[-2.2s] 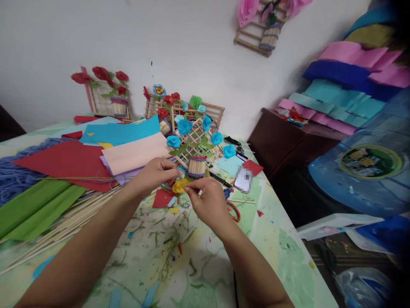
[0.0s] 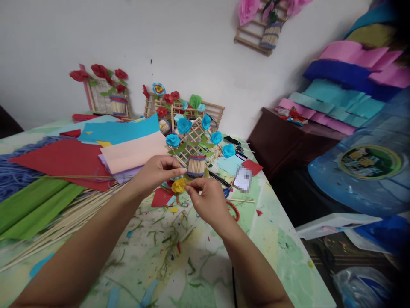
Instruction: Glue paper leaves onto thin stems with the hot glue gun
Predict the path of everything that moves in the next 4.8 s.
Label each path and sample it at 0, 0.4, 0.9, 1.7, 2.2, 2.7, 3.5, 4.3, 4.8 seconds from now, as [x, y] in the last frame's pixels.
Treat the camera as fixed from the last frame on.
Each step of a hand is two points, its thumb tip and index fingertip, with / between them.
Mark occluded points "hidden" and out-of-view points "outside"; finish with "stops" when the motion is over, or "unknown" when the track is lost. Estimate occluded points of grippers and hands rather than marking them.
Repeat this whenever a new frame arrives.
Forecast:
thin green stem: [186, 179] [184, 179] [184, 178] [196, 179] [194, 179] [198, 178] [198, 184] [196, 180] [191, 178]
left hand: [188, 171]/[179, 175] [187, 170]/[176, 174] [186, 164]/[172, 173] [197, 175]/[196, 173] [197, 175]/[194, 175] [199, 178]/[194, 182] [200, 184]/[196, 188] [200, 177]/[194, 182] [197, 173]/[191, 175]
right hand: [188, 187]/[183, 192] [186, 187]/[183, 192] [187, 188]/[183, 192] [196, 175]/[194, 181] [195, 176]/[192, 184] [206, 172]/[200, 171] [206, 176]/[204, 179] [223, 167]/[221, 177] [191, 179]/[190, 188]

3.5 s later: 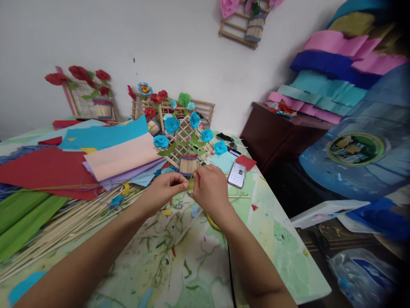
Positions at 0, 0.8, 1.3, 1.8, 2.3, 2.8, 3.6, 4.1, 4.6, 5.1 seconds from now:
thin green stem: [188, 185] [186, 181] [180, 179] [184, 179] [183, 178] [183, 178] [191, 187] stops
blue hot glue gun: [218, 191] [218, 191] [218, 191] [218, 191] [212, 201] [215, 200] [211, 207] [210, 210] stops
left hand: [190, 185]/[186, 189] [189, 178]/[184, 183] [185, 174]/[180, 176] [188, 177]/[182, 180] [186, 174]/[182, 178] [186, 174]/[182, 178] [192, 184]/[189, 188] stops
right hand: [196, 176]/[194, 179] [213, 165]/[212, 175] [179, 180]/[180, 190] [186, 180]/[182, 183] [209, 207]/[215, 198] [216, 209]/[220, 201] [211, 222]/[207, 226] [209, 227]/[208, 231] [204, 225]/[209, 231] [206, 224]/[210, 231]

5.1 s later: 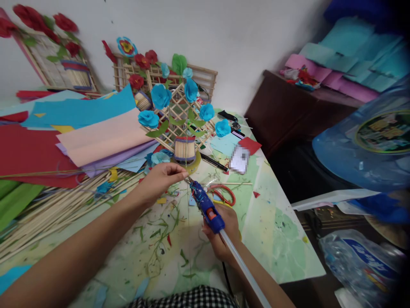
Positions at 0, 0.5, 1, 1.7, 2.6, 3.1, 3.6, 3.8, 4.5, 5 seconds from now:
thin green stem: [187, 178] [187, 178] [185, 177] [180, 170] [175, 164] [176, 165] [178, 169] [177, 170] [174, 174] [174, 174]
blue hot glue gun: [206, 205] [205, 205] [207, 205] [213, 192] [204, 204] stops
left hand: [190, 174]/[186, 177] [190, 174]/[186, 177] [187, 171]/[183, 176] [183, 166]/[178, 169] [175, 160]/[171, 163] [176, 162]/[171, 164] [176, 166]/[172, 167] [176, 168]/[171, 170] [173, 170]/[163, 175] [175, 168]/[155, 177]
right hand: [202, 226]/[208, 228] [202, 225]/[207, 228] [202, 223]/[209, 226] [212, 201]/[215, 195] [186, 167]/[181, 168] [186, 168]/[182, 172] [185, 173]/[182, 178] [185, 175]/[182, 181] [181, 181]/[179, 187] [181, 183]/[179, 190]

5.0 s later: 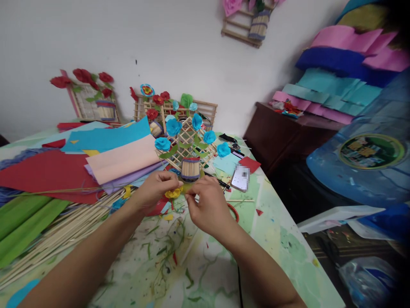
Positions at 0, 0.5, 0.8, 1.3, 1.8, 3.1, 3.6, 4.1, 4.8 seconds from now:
thin green stem: [184, 188] [183, 188] [182, 186] [168, 182] [173, 176] [173, 176] [174, 178] [177, 175] [172, 173]
left hand: [185, 183]/[168, 191] [186, 181]/[168, 189] [185, 178]/[169, 189] [169, 166]/[157, 178] [169, 161]/[158, 180] [166, 162]/[165, 160] [166, 163]/[162, 163] [163, 164]/[157, 163] [155, 156]/[149, 170]
right hand: [189, 197]/[188, 203] [186, 197]/[185, 204] [184, 196]/[184, 204] [180, 206]/[180, 211] [186, 189]/[182, 199] [183, 188]/[184, 196] [183, 189]/[184, 200] [189, 186]/[187, 194] [191, 182]/[189, 188]

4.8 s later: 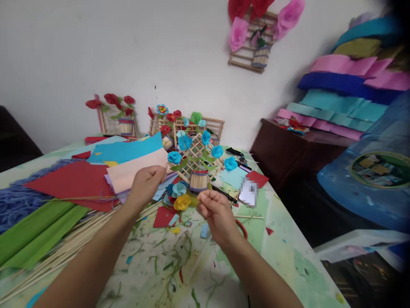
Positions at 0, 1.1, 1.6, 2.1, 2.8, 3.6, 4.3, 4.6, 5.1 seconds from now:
thin green stem: [184, 185] [183, 187] [191, 192] [188, 195] [190, 195] [194, 204] [188, 236] [189, 242] [187, 242]
left hand: [168, 169]/[163, 181] [164, 165]/[164, 172] [190, 180]/[192, 182] [190, 183]/[186, 188] [193, 185]/[187, 190] [198, 192]/[195, 193] [191, 232]/[188, 231] [190, 240]/[189, 240] [187, 239]/[188, 236]
right hand: [201, 194]/[199, 200] [195, 199]/[196, 206] [195, 200]/[193, 206] [186, 202]/[191, 203] [191, 202]/[191, 207] [192, 201]/[193, 209] [191, 232]/[188, 238] [190, 234]/[192, 242] [186, 237]/[191, 243]

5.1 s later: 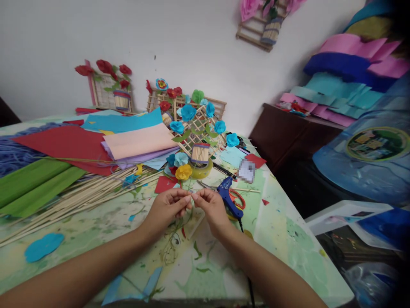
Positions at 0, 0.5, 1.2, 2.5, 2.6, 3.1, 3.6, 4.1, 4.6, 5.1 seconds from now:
thin green stem: [192, 200] [192, 202] [198, 203] [196, 213] [196, 213] [192, 212] [188, 204] [196, 206] [199, 208] [197, 211]
left hand: [192, 197]/[192, 196] [194, 197]/[190, 201] [200, 211]/[196, 211] [201, 211]/[195, 214] [200, 208]/[195, 211] [199, 203]/[195, 205] [195, 199]/[189, 201] [200, 206]/[193, 209] [202, 209]/[193, 216] [202, 213]/[192, 217]
right hand: [192, 194]/[195, 201] [192, 197]/[194, 203] [202, 188]/[202, 195] [200, 200]/[201, 207] [201, 198]/[202, 205] [206, 194]/[207, 203] [237, 171]/[233, 178] [201, 192]/[201, 199] [203, 192]/[206, 203] [201, 192]/[200, 202]

